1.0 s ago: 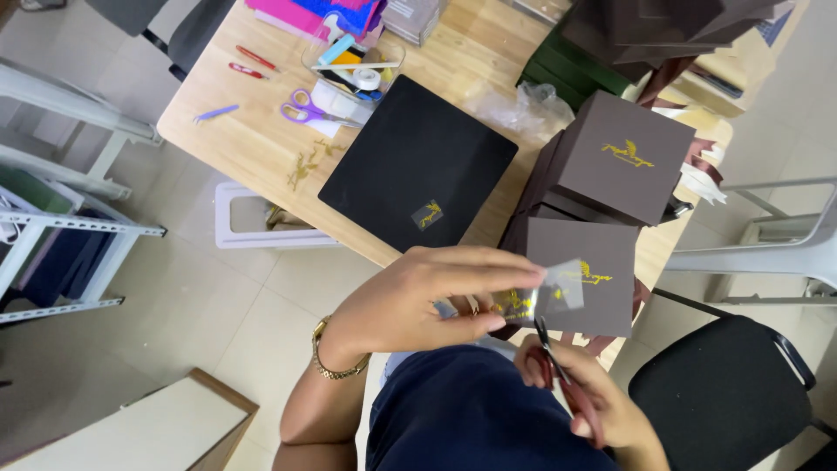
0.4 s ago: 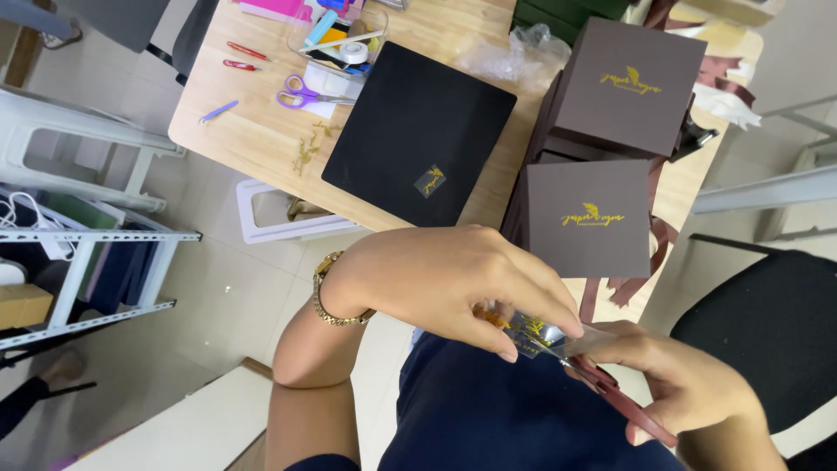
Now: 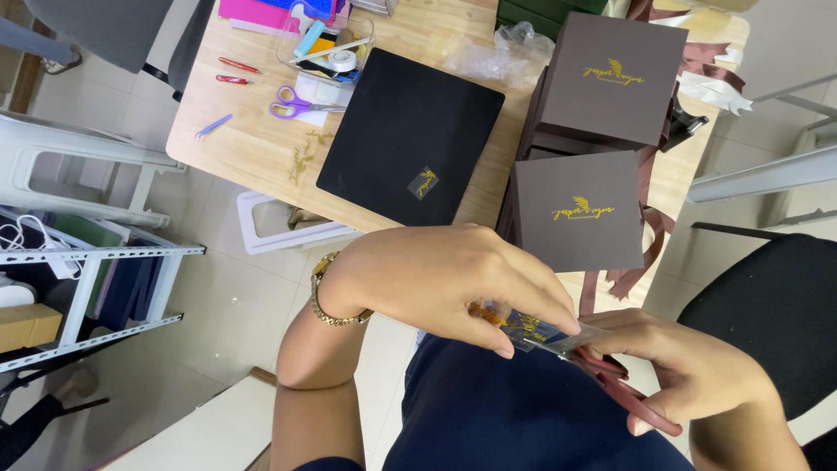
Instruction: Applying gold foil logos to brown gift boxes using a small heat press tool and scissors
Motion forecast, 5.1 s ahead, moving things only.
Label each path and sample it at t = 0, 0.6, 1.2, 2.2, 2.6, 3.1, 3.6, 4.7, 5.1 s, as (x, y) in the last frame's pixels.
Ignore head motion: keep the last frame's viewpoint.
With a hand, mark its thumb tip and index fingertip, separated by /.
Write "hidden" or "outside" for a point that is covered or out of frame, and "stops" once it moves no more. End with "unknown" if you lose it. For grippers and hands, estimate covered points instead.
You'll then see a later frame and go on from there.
red-handled scissors: (604, 374) (607, 376) (615, 377) (611, 371) (608, 371) (604, 367) (611, 348) (607, 324) (600, 324)
clear film with gold foil logos: (543, 331) (553, 332) (564, 332) (560, 322) (562, 323) (560, 325) (590, 287) (640, 235) (642, 234)
left hand: (513, 356)/(577, 332) (527, 354)/(581, 332) (530, 345)/(587, 330) (532, 334)/(586, 319) (532, 335)/(587, 321) (528, 335)/(579, 322) (566, 311)/(607, 275) (609, 283)/(640, 228) (609, 286)/(634, 224)
right hand: (635, 436)/(590, 383) (643, 436)/(602, 387) (648, 427)/(635, 384) (611, 395)/(638, 371) (612, 394)/(635, 372) (619, 381)/(650, 378) (644, 388)/(609, 362) (619, 352)/(583, 342) (610, 354)/(580, 344)

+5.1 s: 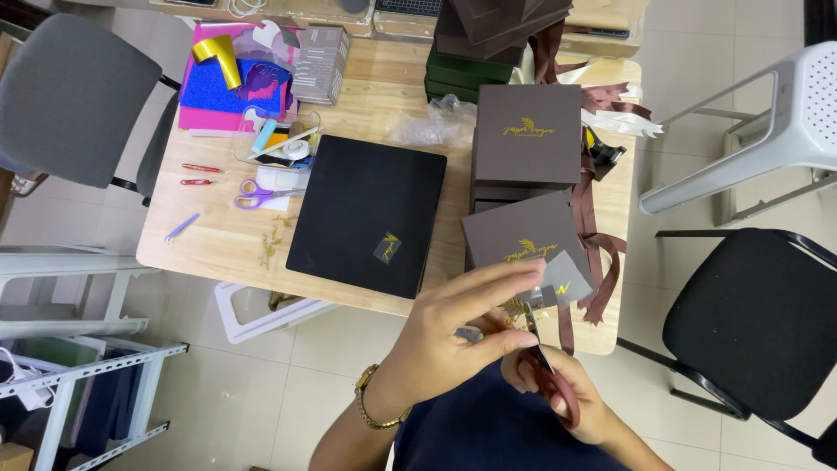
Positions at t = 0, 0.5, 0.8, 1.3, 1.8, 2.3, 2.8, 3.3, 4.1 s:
red-handled scissors: (548, 369) (543, 369) (539, 367) (524, 360) (584, 398) (597, 381) (592, 374) (597, 369) (527, 284)
clear film with gold foil logos: (548, 288) (544, 290) (540, 290) (520, 281) (498, 289) (511, 336) (504, 343) (492, 325) (465, 305)
left hand: (534, 338)/(537, 281) (527, 335)/(530, 276) (525, 341)/(531, 284) (510, 326)/(516, 274) (486, 315)/(492, 280) (512, 349)/(526, 325) (510, 361)/(530, 340) (486, 339)/(500, 317) (470, 328)/(466, 280)
right hand: (556, 399)/(539, 391) (550, 401)/(533, 389) (546, 397)/(500, 352) (525, 382)/(522, 387) (587, 410)/(572, 410) (598, 403)/(616, 396) (585, 390)/(621, 395) (591, 383)/(601, 385) (472, 306)/(495, 271)

